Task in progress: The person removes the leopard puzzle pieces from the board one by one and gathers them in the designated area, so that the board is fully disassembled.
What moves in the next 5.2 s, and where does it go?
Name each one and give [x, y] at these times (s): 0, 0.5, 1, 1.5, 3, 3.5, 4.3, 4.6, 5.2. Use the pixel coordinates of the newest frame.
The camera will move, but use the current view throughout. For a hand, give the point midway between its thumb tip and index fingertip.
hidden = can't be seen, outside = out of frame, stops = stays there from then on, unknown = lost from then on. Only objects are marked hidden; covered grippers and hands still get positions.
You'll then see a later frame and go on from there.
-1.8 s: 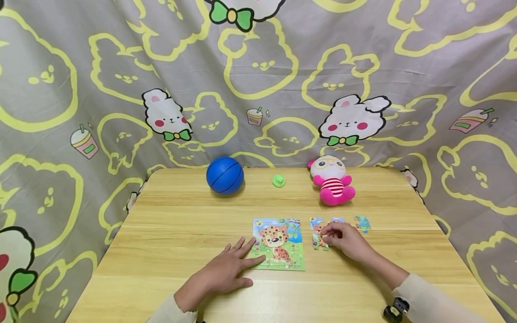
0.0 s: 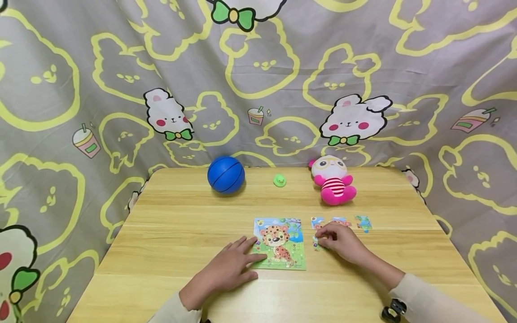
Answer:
puzzle piece with leopard nose: [279, 242] [279, 242] [279, 242] [278, 242] [277, 240] [278, 239] [284, 240] [294, 239] [318, 242]
right hand: [318, 241] [296, 242] [277, 242] [276, 241] [277, 236] [278, 235] [284, 230] [293, 229] [317, 231]

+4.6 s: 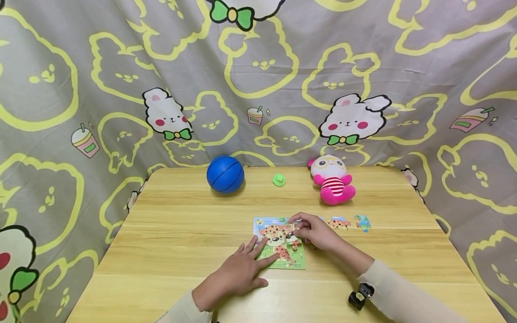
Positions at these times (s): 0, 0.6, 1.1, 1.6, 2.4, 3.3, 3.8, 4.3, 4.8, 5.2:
puzzle piece with leopard nose: [293, 239] [317, 241] [335, 243] [344, 244] stops
right hand: [292, 229] [316, 231] [336, 235] [344, 236] [343, 237] [343, 237] [343, 237] [343, 236] [333, 234] [315, 235]

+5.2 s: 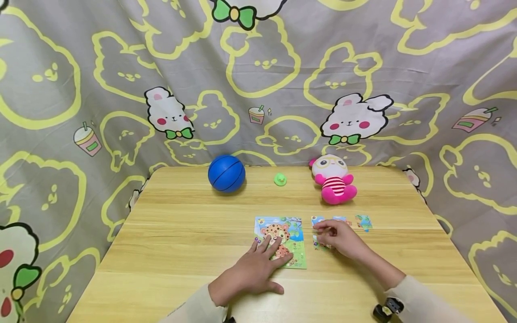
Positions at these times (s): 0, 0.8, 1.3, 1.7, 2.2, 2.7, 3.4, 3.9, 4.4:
blue and green edge puzzle piece: [296, 240] [296, 240] [296, 240] [296, 240] [296, 239] [297, 238] [301, 236] [316, 238] [335, 239]
right hand: [316, 234] [293, 239] [291, 242] [291, 242] [290, 240] [291, 235] [300, 233] [315, 232] [335, 233]

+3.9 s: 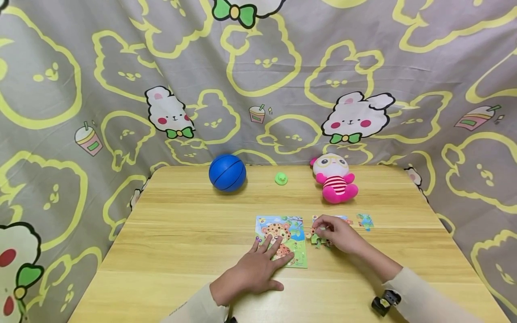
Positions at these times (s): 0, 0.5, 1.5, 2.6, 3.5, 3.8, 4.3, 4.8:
blue and green edge puzzle piece: [317, 237] [336, 238] [369, 241] stops
right hand: [316, 231] [336, 232] [370, 237] [369, 240] [369, 237] [369, 238] [366, 235] [344, 236]

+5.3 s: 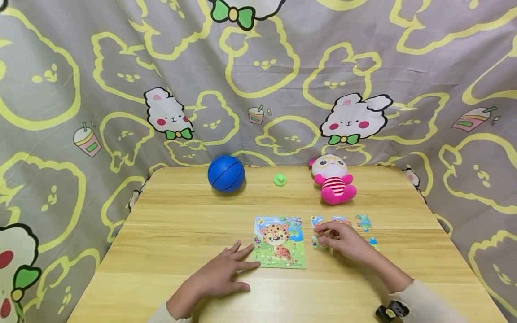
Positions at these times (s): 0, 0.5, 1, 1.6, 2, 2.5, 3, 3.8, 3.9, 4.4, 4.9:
green corner puzzle piece: [264, 257] [264, 257] [264, 257] [264, 257] [264, 257] [264, 254] [264, 253] [265, 252] [265, 252] [266, 251] [272, 248]
right hand: [318, 237] [282, 248] [265, 250] [262, 255] [262, 255] [263, 255] [263, 252] [263, 248] [263, 248] [263, 247] [269, 242]

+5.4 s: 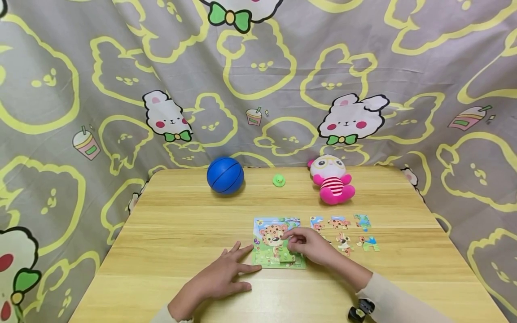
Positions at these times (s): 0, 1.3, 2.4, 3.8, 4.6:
green corner puzzle piece: [286, 251] [324, 267] [323, 266] [323, 272] [323, 272]
right hand: [285, 246] [323, 261] [321, 259] [304, 253] [284, 252]

